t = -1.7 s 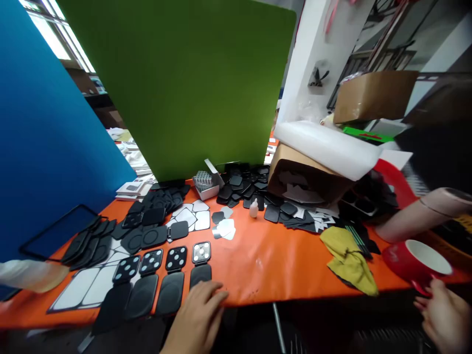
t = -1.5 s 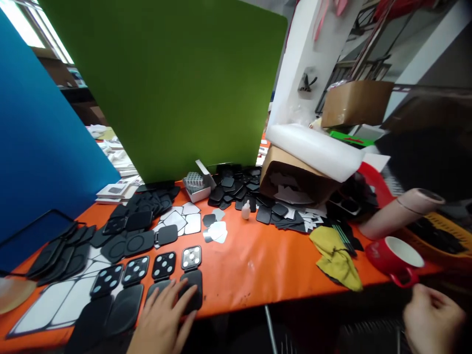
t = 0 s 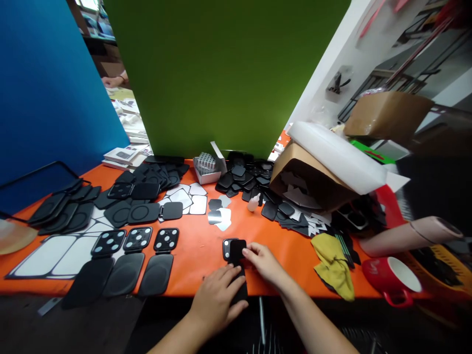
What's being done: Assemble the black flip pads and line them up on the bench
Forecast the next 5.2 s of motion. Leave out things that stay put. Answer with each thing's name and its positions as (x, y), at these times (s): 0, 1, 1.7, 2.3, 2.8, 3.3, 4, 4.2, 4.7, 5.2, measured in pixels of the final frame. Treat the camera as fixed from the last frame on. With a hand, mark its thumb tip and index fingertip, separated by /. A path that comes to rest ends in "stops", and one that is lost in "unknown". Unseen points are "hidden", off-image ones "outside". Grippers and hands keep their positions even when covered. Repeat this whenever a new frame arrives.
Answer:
black flip pad: (235, 267) (232, 265) (229, 259) (233, 268) (242, 269) (254, 288) (278, 257) stops
black flip pad: (160, 261) (160, 261) (160, 261) (160, 261) (160, 261) (160, 261) (161, 261) (160, 263) (204, 265) (223, 264)
small black square cover: hidden hidden hidden hidden hidden hidden hidden (216, 216) (225, 224) (224, 245)
left hand: (244, 304)/(246, 279) (245, 305)/(246, 279) (243, 302)/(246, 278) (225, 295)/(246, 281) (229, 305)/(247, 289) (241, 256)/(240, 256) (162, 293)/(162, 267) (163, 292)/(166, 267) (207, 289)/(202, 270) (221, 296)/(220, 270)
right hand: (245, 250)/(245, 257) (236, 247)/(240, 255) (236, 269)/(224, 255) (246, 238)/(237, 234) (238, 250)/(235, 246) (244, 255)/(241, 252) (247, 229)/(244, 227) (214, 224)/(216, 214) (228, 225)/(231, 227) (230, 241)/(231, 248)

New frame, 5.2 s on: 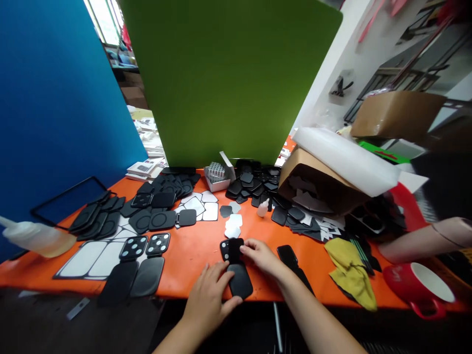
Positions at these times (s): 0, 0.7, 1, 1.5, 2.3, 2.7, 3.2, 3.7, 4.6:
black flip pad: (236, 268) (235, 268) (235, 269) (235, 268) (234, 269) (236, 270) (236, 268) (239, 269) (244, 281)
left hand: (236, 300)/(234, 275) (236, 303)/(234, 275) (236, 303)/(234, 275) (235, 304)/(233, 275) (234, 302)/(233, 276) (234, 302)/(234, 276) (234, 301)/(234, 275) (233, 301)/(236, 276) (234, 258)/(234, 260)
right hand: (242, 246)/(244, 253) (235, 249)/(241, 256) (234, 248)/(240, 255) (234, 246)/(238, 253) (241, 239)/(242, 245) (231, 234)/(237, 229) (229, 235)/(232, 229) (247, 218)/(246, 219) (237, 248)/(235, 253)

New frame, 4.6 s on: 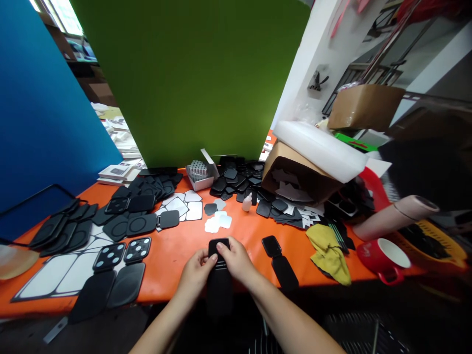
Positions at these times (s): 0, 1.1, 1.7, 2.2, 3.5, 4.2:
black flip pad: (220, 275) (233, 265) stops
black flip pad: (131, 271) (138, 277) (203, 271) (203, 270) (201, 269) (185, 280)
small black square cover: hidden (219, 219) (208, 249) (200, 253) (202, 252) (188, 267)
left hand: (217, 254)/(217, 256) (127, 311)/(147, 284) (211, 302)/(217, 281) (211, 303)/(217, 283) (210, 307)/(218, 288) (186, 266)/(187, 262)
right hand: (219, 244)/(218, 249) (225, 222)/(228, 224) (212, 247)/(217, 253) (206, 249)/(211, 255) (203, 245)/(203, 243) (193, 258)/(191, 270)

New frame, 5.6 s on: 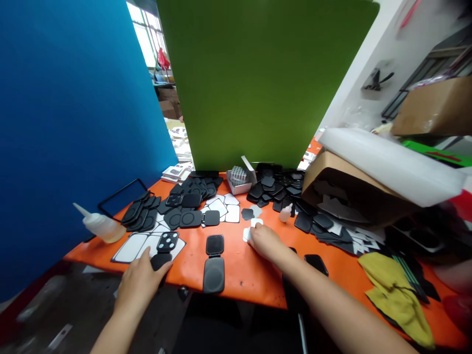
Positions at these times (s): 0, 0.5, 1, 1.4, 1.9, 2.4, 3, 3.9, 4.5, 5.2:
black flip pad: (215, 264) (215, 264) (215, 264) (215, 264) (215, 264) (215, 264) (215, 264) (215, 264) (215, 264) (230, 253)
black flip pad: (162, 256) (228, 287) (251, 280) (250, 278) (251, 276) (251, 276) (249, 276) (250, 276) (214, 296) (181, 268)
small black square cover: (251, 235) (262, 246) (258, 257) (246, 261) (246, 260) (246, 260) (244, 260) (246, 260) (209, 279) hidden
left hand: (170, 259)/(149, 247) (224, 281)/(223, 279) (252, 322)/(261, 292) (256, 317)/(266, 291) (256, 316)/(265, 291) (256, 316)/(266, 291) (257, 315)/(265, 291) (240, 311)/(263, 295) (220, 314)/(220, 296) (192, 274)/(188, 262)
right hand: (253, 238)/(253, 237) (266, 242)/(265, 249) (261, 254)/(267, 260) (251, 256)/(256, 262) (250, 254)/(255, 263) (250, 254)/(254, 262) (244, 254)/(254, 252) (256, 253)/(253, 252) (224, 268)/(220, 281) (234, 253)/(232, 257)

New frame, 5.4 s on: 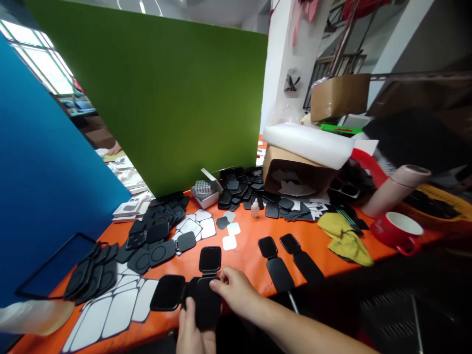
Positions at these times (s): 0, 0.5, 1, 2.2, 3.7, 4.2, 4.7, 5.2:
black flip pad: (301, 258) (301, 258) (301, 258) (253, 263) (305, 129) (312, 135) stops
black flip pad: (275, 264) (273, 257) (251, 260) (250, 244) (302, 126) (305, 132) stops
black flip pad: (209, 285) (223, 263) (232, 252) (231, 239) (299, 125) (302, 131) stops
black flip pad: (181, 294) (203, 273) (216, 273) (217, 260) (294, 127) (294, 133) stops
left hand: (197, 297)/(197, 284) (219, 277)/(213, 263) (233, 270)/(235, 255) (232, 263)/(244, 254) unknown
right hand: (210, 283)/(217, 286) (275, 279)/(282, 258) (250, 263)/(248, 270) (255, 268)/(253, 277) (315, 125)/(316, 130) unknown

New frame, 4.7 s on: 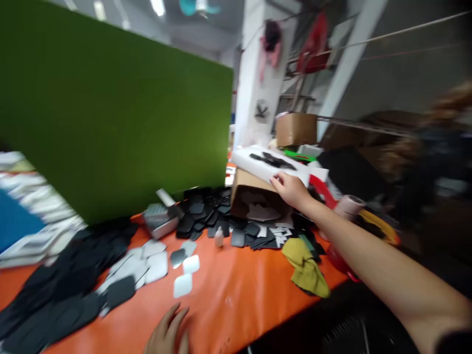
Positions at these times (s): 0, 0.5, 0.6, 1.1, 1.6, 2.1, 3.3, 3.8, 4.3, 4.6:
black flip pad with ring: hidden (100, 307) (102, 306) outside outside outside outside stops
black flip pad with dark dots: (73, 284) (73, 284) (73, 284) (73, 284) (73, 284) (73, 284) (70, 283) (58, 306) (192, 335) outside
left hand: (185, 325)/(193, 307) (125, 319)/(136, 293) (113, 312)/(121, 283) (114, 336)/(145, 331) outside outside (82, 297)/(86, 276) (70, 319)/(79, 305) outside outside
right hand: (277, 180)/(277, 182) (200, 349)/outside (207, 349)/outside (188, 318)/(184, 326) (175, 321)/(176, 337) (168, 327)/(167, 337) (204, 306)/(201, 315) (203, 313)/(200, 319) (189, 299)/(186, 303) (189, 319)/(189, 332)

